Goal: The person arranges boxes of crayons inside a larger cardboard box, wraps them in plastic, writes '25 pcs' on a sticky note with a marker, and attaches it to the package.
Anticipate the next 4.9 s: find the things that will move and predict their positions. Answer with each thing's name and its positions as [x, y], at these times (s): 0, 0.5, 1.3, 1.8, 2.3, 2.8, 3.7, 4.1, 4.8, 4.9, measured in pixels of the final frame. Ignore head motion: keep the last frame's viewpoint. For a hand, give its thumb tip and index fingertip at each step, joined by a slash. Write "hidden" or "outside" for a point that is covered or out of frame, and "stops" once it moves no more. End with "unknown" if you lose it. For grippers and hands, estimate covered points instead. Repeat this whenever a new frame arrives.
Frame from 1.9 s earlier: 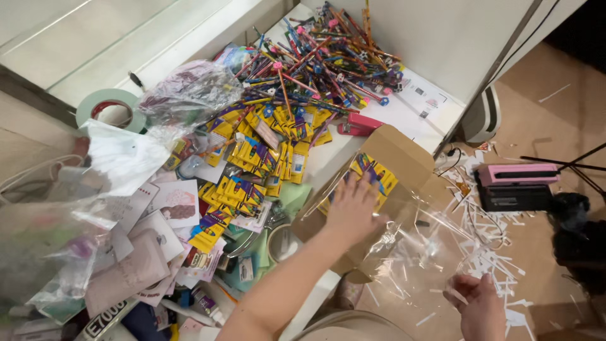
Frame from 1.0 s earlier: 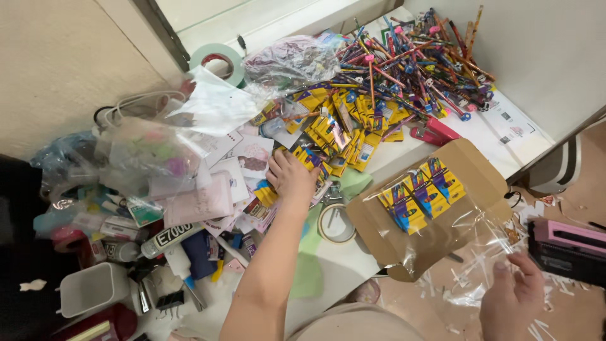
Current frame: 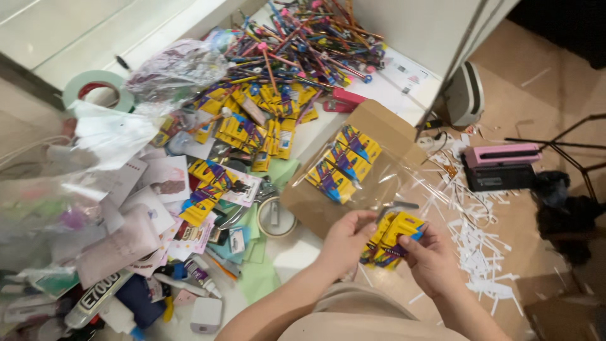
clear plastic bag: [374, 189] [383, 192] [397, 190] [394, 190] [396, 191] [394, 190] [371, 189] [379, 187] [382, 194] [384, 196]
bunch of yellow crayon boxes: [392, 239] [488, 270] [471, 251] [467, 248] [469, 243] [456, 233] [448, 254] [448, 253] [428, 257] [437, 264]
left hand: [375, 226]/[377, 217] [400, 255]/[410, 221] [410, 240]/[409, 221] [407, 238]/[400, 215] [410, 237]/[398, 220] [422, 237]/[411, 237] [375, 232]/[383, 208] [380, 219]/[381, 209] [414, 261]/[402, 238] [434, 261]/[416, 246]
right hand: [403, 238]/[404, 224] [500, 266]/[507, 266] [485, 256]/[483, 240] [488, 254]/[481, 237] [487, 257]/[487, 236] [471, 252]/[472, 223] [461, 267]/[461, 247] [461, 265]/[458, 244] [437, 265]/[423, 239] [453, 273]/[431, 244]

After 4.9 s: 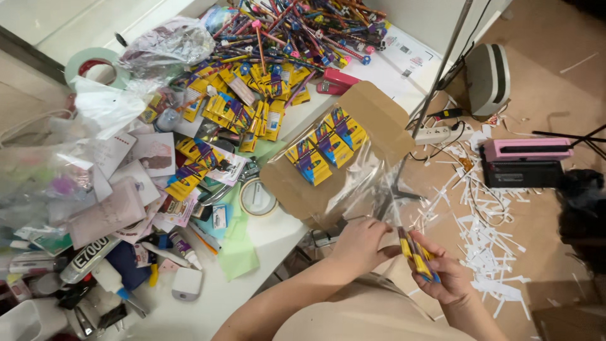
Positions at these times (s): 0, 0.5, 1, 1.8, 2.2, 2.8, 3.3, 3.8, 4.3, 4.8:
clear plastic bag: [355, 180] [354, 176] [354, 175] [356, 181] [353, 184] [359, 181] [341, 174] [345, 181] [342, 184] [350, 175]
bunch of yellow crayon boxes: [417, 255] [421, 253] [438, 264] [429, 262] [416, 255] [431, 253] [326, 195] [326, 194] [318, 198] [323, 190]
left hand: [403, 250]/[389, 234] [388, 226]/[382, 226] [395, 216]/[390, 220] [401, 230]/[389, 217] [398, 232]/[391, 225] [401, 219]/[399, 217] [377, 220]/[397, 206] [296, 195]/[298, 181] [291, 203]/[292, 180] [291, 188]/[289, 187]
right hand: [429, 265]/[413, 234] [433, 264]/[416, 233] [457, 278]/[442, 240] [446, 273]/[418, 236] [430, 265]/[409, 231] [445, 263]/[437, 245] [339, 204]/[337, 187] [334, 208]/[334, 191] [331, 187]/[320, 190] [327, 193]/[328, 183]

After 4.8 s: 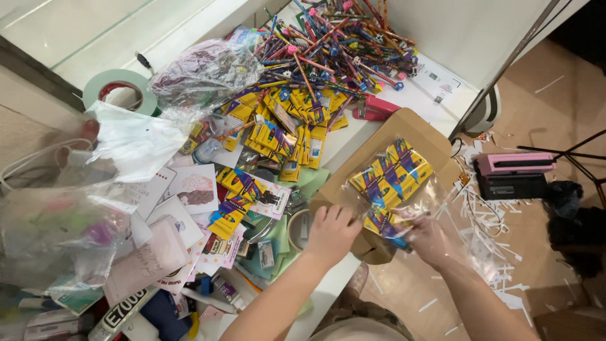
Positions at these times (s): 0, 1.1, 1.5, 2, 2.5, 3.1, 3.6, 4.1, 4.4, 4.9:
clear plastic bag: [421, 210] [408, 216] [405, 217] [401, 215] [403, 210] stops
bunch of yellow crayon boxes: [388, 225] [359, 214] [354, 209] [349, 202] [340, 188] [339, 196] [344, 197] [349, 204] stops
bunch of yellow crayon boxes: [239, 186] [239, 186] [239, 186] [239, 186] [239, 186] [239, 186] [239, 186] [241, 178] [243, 180] [363, 229]
row of yellow crayon boxes: [391, 173] [391, 173] [385, 174] [386, 173] [383, 166] [372, 165] stops
left hand: [357, 224]/[355, 224] [416, 274]/[444, 278] [432, 291]/[453, 285] [430, 300]/[452, 298] [401, 215]/[401, 185] [409, 226]/[398, 185] [411, 227]/[409, 192] [256, 181]/[221, 170] [257, 191]/[215, 166] [348, 243]/[335, 198]
right hand: [395, 229]/[391, 218] [391, 202]/[386, 195] [367, 230]/[365, 212] [362, 222]/[363, 195] [393, 224]/[398, 195] [389, 213]/[394, 182] [455, 226]/[463, 201] [500, 198]/[496, 190] [430, 218]/[422, 214] [375, 239]/[364, 221]

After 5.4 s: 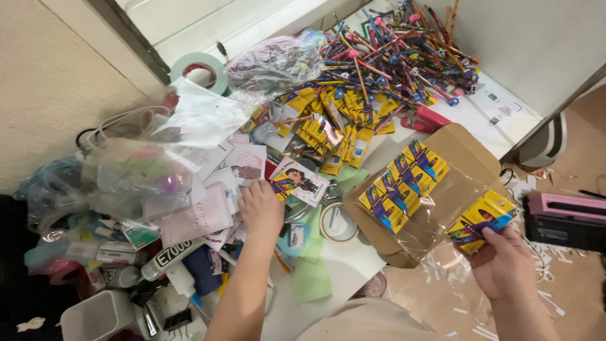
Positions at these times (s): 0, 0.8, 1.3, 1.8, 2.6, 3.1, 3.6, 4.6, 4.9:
clear plastic bag: [437, 216] [437, 216] [437, 216] [428, 219] [455, 223] [458, 219] [473, 226] [448, 221] [443, 222]
bunch of yellow crayon boxes: [481, 222] [425, 270] [442, 274] [555, 309] [535, 297] [534, 296] [527, 269] [428, 205] [421, 201]
yellow crayon box: [281, 187] [417, 267] [435, 270] [543, 313] [529, 294] [528, 294] hidden hidden hidden
left hand: [284, 203]/[264, 184] [430, 224]/[430, 203] [361, 184]/[339, 159] [474, 292]/[484, 278] [480, 295]/[500, 292] [509, 294]/[479, 265] [507, 288]/[519, 271] [523, 293]/[539, 276] [522, 311]/[546, 292]
right hand: [481, 232]/[484, 212] [436, 270]/[428, 246] [450, 272]/[445, 264] [568, 313]/[573, 300] [553, 294]/[530, 280] [547, 293]/[534, 281] [537, 273]/[535, 252] [449, 198]/[431, 194] [436, 201]/[435, 195]

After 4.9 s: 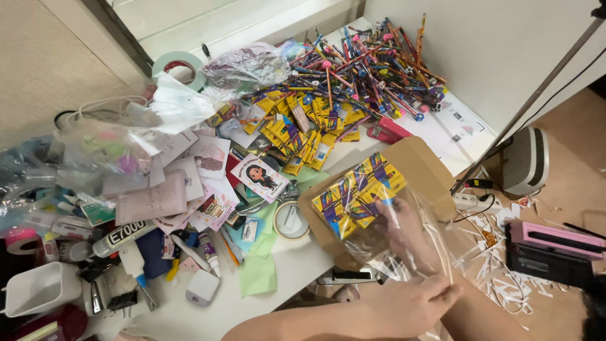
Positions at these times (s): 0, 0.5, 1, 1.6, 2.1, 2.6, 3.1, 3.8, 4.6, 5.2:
clear plastic bag: [383, 223] [395, 224] [393, 225] [396, 225] [399, 224] [398, 220] [399, 227] [409, 233] [411, 222] [401, 212]
bunch of yellow crayon boxes: [369, 203] [376, 210] [375, 213] [374, 218] [381, 216] [375, 210] [367, 215] [364, 217] [374, 202] [367, 194]
left hand: [436, 308]/[459, 291] [347, 231]/[329, 192] [352, 242]/[335, 198] [351, 238]/[341, 200] [353, 238]/[339, 198] [357, 239]/[338, 196] [358, 241]/[337, 197] [347, 244]/[341, 194] [380, 235]/[365, 193] [376, 236]/[377, 198]
right hand: [379, 201]/[382, 198] [392, 210]/[400, 206] [391, 225]/[392, 214] [390, 227]/[384, 227] [397, 222]/[407, 207] [396, 212]/[403, 201] [377, 241]/[385, 211] [375, 247]/[375, 237] [383, 235]/[382, 213] [394, 246]/[395, 213]

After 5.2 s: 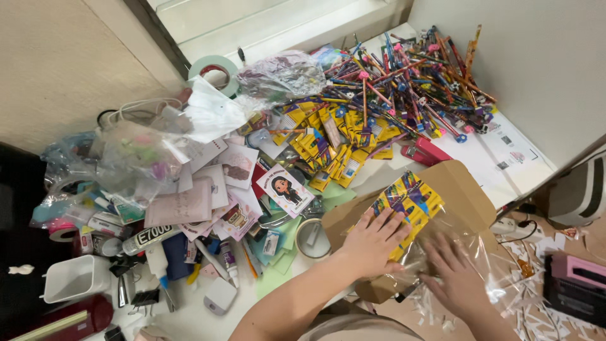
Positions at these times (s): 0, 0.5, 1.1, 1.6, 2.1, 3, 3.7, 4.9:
clear plastic bag: [436, 246] [434, 256] [434, 256] [434, 256] [444, 264] [435, 248] [443, 250] [442, 255]
bunch of yellow crayon boxes: [398, 220] [386, 231] [386, 231] [386, 231] [386, 231] [386, 231] [396, 245] [397, 249]
bunch of yellow crayon boxes: [316, 150] [316, 146] [345, 196] [430, 321] outside [457, 247] [444, 220] [465, 230]
left hand: [404, 268]/[408, 225] [331, 172]/[330, 160] [333, 208]/[332, 199] [414, 294]/[411, 292] [497, 326]/[489, 324] [519, 331]/[517, 329] [413, 208]/[402, 184] [425, 232]/[422, 200]
right hand: [422, 278]/[427, 242] [572, 322]/[565, 314] [519, 310]/[513, 299] [438, 314]/[445, 303] outside [491, 272]/[482, 268] [455, 229]/[451, 221] [471, 245]/[475, 233]

